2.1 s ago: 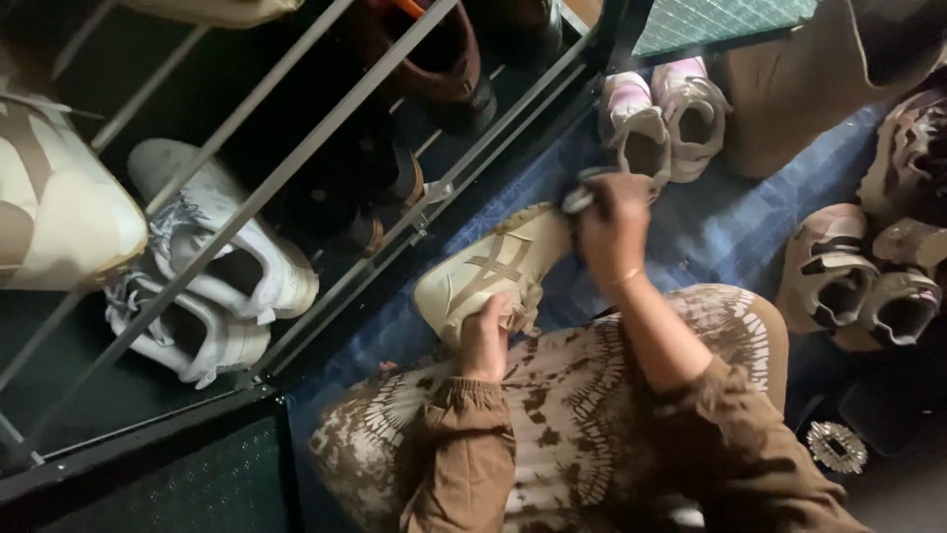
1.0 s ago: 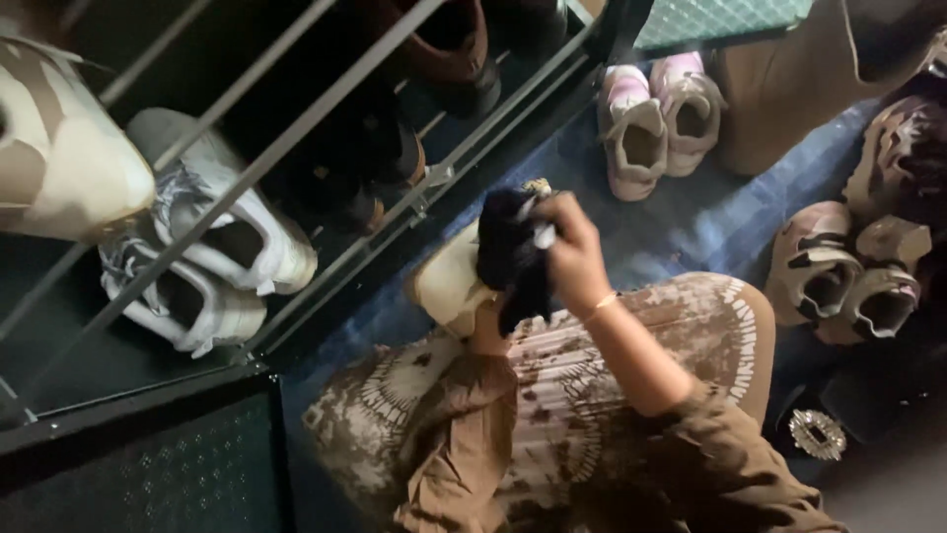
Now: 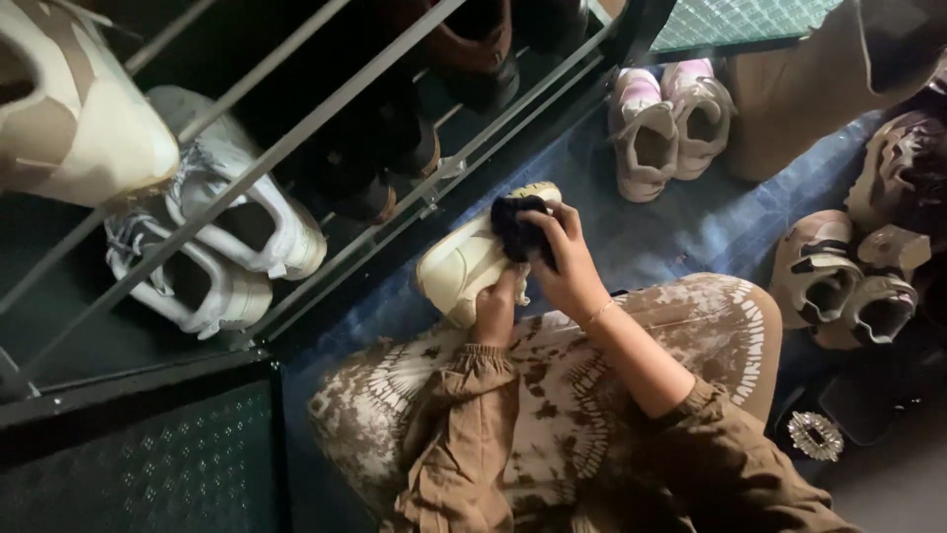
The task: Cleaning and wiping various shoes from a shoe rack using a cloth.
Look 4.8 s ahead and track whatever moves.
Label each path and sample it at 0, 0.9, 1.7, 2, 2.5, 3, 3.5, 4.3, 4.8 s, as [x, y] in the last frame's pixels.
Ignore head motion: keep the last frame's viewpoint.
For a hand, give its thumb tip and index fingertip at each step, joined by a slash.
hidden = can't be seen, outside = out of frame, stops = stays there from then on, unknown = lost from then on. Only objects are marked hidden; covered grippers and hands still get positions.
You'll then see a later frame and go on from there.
cream sneaker with tan stripes: [479, 258] [483, 257] [497, 244] [507, 235] [493, 247] [476, 251] [477, 265] [514, 223] [518, 237]
black cloth: [521, 227] [536, 231] [511, 236] [600, 174] [551, 193] [501, 226] [507, 215] [481, 250] [586, 183]
left hand: [509, 263]/[517, 252] [511, 281]/[521, 278] [483, 258]/[492, 247] [482, 258]/[488, 248] [487, 265]/[489, 259] [527, 269]/[529, 265] [522, 278]/[523, 273] [465, 259]/[485, 242] [462, 245]/[488, 233]
right hand: [541, 254]/[528, 217] [535, 243]/[531, 215] [532, 240]/[530, 216] [596, 176]/[595, 159] [555, 215]/[546, 206] [522, 245]/[497, 228] [521, 244]/[502, 231] [501, 288]/[476, 284] [593, 193]/[581, 173]

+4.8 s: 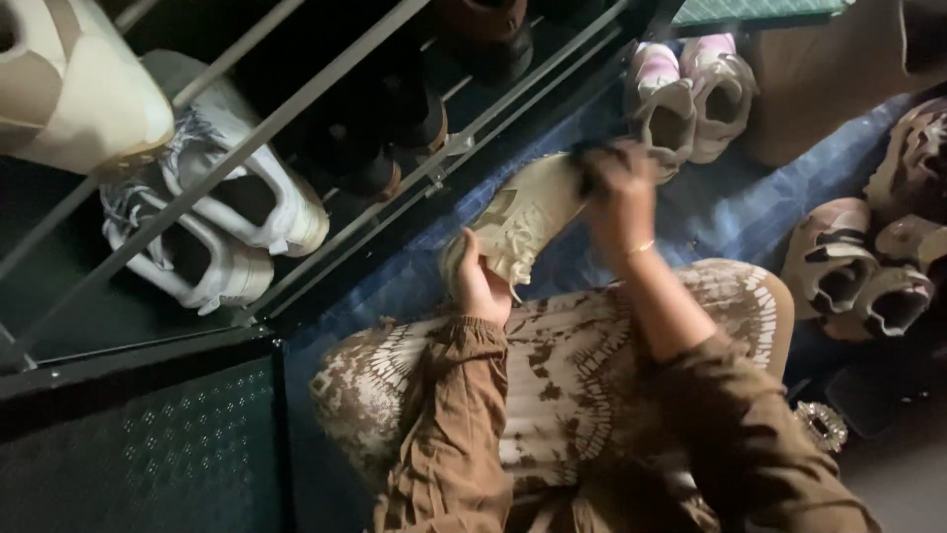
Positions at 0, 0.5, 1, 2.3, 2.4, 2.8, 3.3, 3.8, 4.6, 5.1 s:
cream sneaker with tan stripes: [518, 222] [522, 218] [545, 194] [520, 184] [520, 176] [521, 158] [507, 163] [490, 164] [499, 140] [569, 144]
black cloth: [589, 167] [632, 173] [510, 218] [522, 254] [520, 279] [521, 277] [554, 274] [544, 221] [556, 274] [657, 198]
left hand: [461, 229]/[488, 218] [534, 245]/[507, 234] [493, 223]/[501, 224] [474, 212]/[492, 212] [476, 210]/[492, 215] [482, 215]/[501, 200] [489, 222]/[480, 192] [481, 221]/[493, 204] [496, 212]/[490, 184] [536, 198]/[551, 182]
right hand: [596, 178]/[584, 158] [640, 178]/[653, 153] [516, 240]/[515, 229] [534, 272]/[520, 261] [526, 301]/[515, 282] [523, 279]/[520, 262] [553, 269]/[555, 254] [546, 234]/[549, 205] [555, 278]/[554, 254] [655, 215]/[672, 193]

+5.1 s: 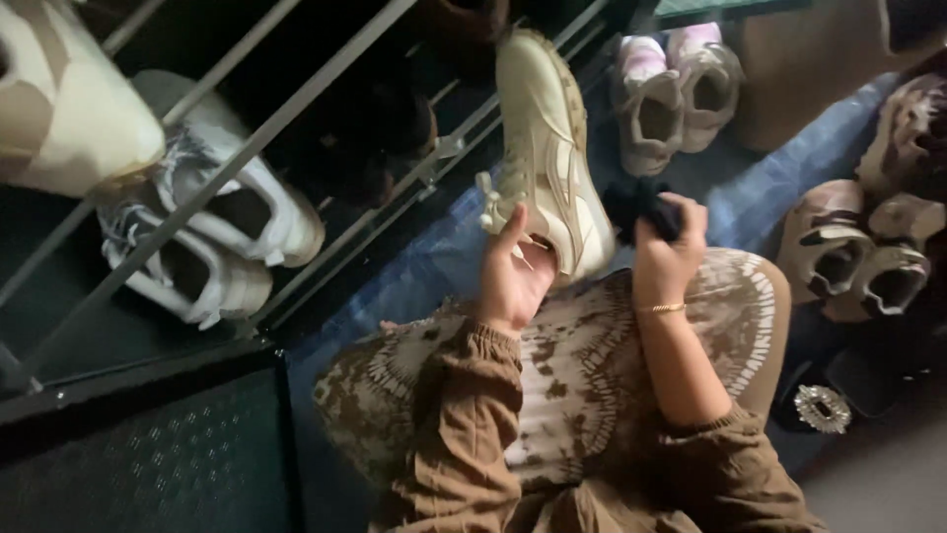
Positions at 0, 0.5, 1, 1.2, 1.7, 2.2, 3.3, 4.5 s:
cream sneaker with tan stripes: [550, 163] [551, 245] [507, 231] [517, 196] [461, 243] [458, 242] [469, 242] [468, 245]
black cloth: [641, 212] [660, 223] [556, 197] [514, 228] [497, 236] [501, 227] [543, 231] [481, 263]
left hand: [520, 216]/[536, 199] [471, 242]/[508, 216] [523, 214]/[537, 220] [472, 227]/[506, 211] [427, 259]/[454, 240] [425, 259]/[451, 240] [413, 259]/[431, 242] [417, 264]/[437, 245]
right hand: [639, 228]/[655, 206] [660, 234]/[678, 217] [539, 229]/[556, 199] [529, 270]/[528, 247] [512, 246]/[505, 209] [486, 268]/[504, 208] [535, 246]/[538, 220] [502, 270]/[502, 248]

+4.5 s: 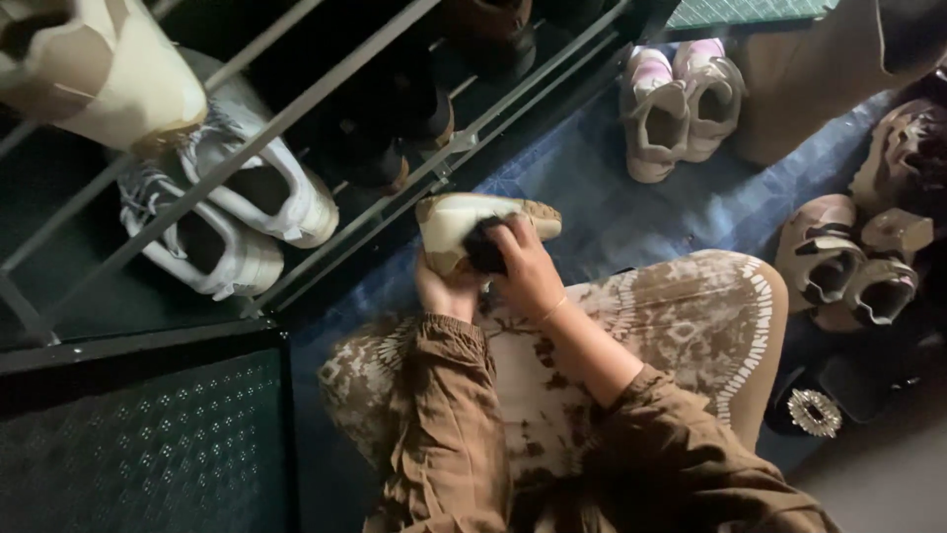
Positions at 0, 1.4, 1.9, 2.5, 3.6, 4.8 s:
cream sneaker with tan stripes: [473, 230] [540, 200] [514, 234] [474, 245] [520, 238] [482, 229]
black cloth: [487, 246] [537, 233] [613, 197] [503, 238] [519, 245] [510, 216]
left hand: [423, 247]/[443, 228] [496, 230]/[511, 222] [506, 201]/[498, 192] [471, 215]/[448, 213] [488, 238]/[499, 238] [515, 253]/[520, 275]
right hand: [508, 254]/[508, 230] [563, 240]/[558, 224] [625, 212]/[633, 178] [510, 262]/[505, 222] [529, 249]/[524, 231] [526, 247]/[506, 217]

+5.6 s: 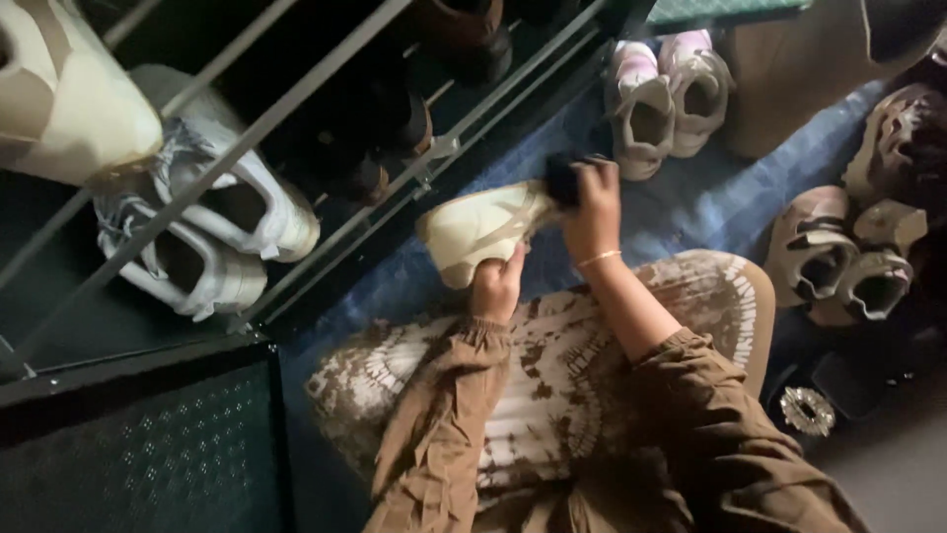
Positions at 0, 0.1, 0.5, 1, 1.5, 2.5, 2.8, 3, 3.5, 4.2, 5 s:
cream sneaker with tan stripes: [488, 227] [500, 221] [506, 206] [499, 184] [487, 186] [514, 200] [513, 203] [515, 208] [504, 233] [522, 224] [517, 211]
black cloth: [564, 179] [606, 175] [604, 169] [526, 221] [514, 277] [549, 180] [570, 168] [547, 201] [583, 186] [584, 202] [598, 191]
left hand: [525, 248]/[528, 248] [516, 244]/[522, 243] [468, 228]/[477, 221] [454, 230]/[474, 216] [444, 223]/[469, 203] [472, 224]/[489, 210] [482, 224]/[495, 214] [489, 236]/[501, 226] [549, 253]/[551, 274] [554, 254]/[553, 238] [531, 232]/[522, 223]
right hand: [567, 199]/[571, 167] [615, 188]/[617, 160] [609, 184]/[618, 149] [537, 242]/[535, 212] [529, 271]/[529, 240] [561, 191]/[566, 170] [574, 183]/[580, 168] [552, 227]/[549, 218] [586, 197]/[586, 182] [578, 209]/[586, 185] [602, 192]/[613, 172]

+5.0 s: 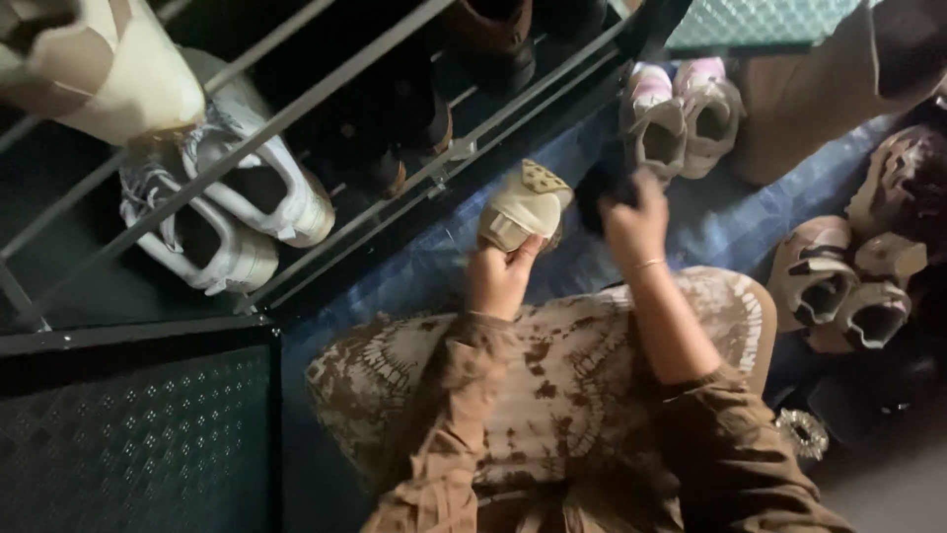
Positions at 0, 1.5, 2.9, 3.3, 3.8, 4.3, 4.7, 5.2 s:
cream sneaker with tan stripes: [525, 210] [464, 254] [479, 229] [522, 240] [547, 209] [531, 222] [534, 232] [536, 223]
black cloth: [604, 197] [509, 264] [579, 220] [592, 211] [610, 198] stops
left hand: [538, 231]/[530, 223] [429, 221]/[434, 235] [440, 206]/[442, 217] [545, 288]/[522, 272] [563, 274]/[556, 253] [543, 250]/[525, 248] [500, 238]/[509, 236] [514, 231]/[528, 227]
right hand: [608, 198]/[620, 179] [521, 273]/[514, 248] [582, 219]/[594, 191] [598, 204]/[610, 189] [610, 197]/[616, 183] [613, 192]/[622, 181] [616, 196]/[624, 184] [608, 197]/[620, 174]

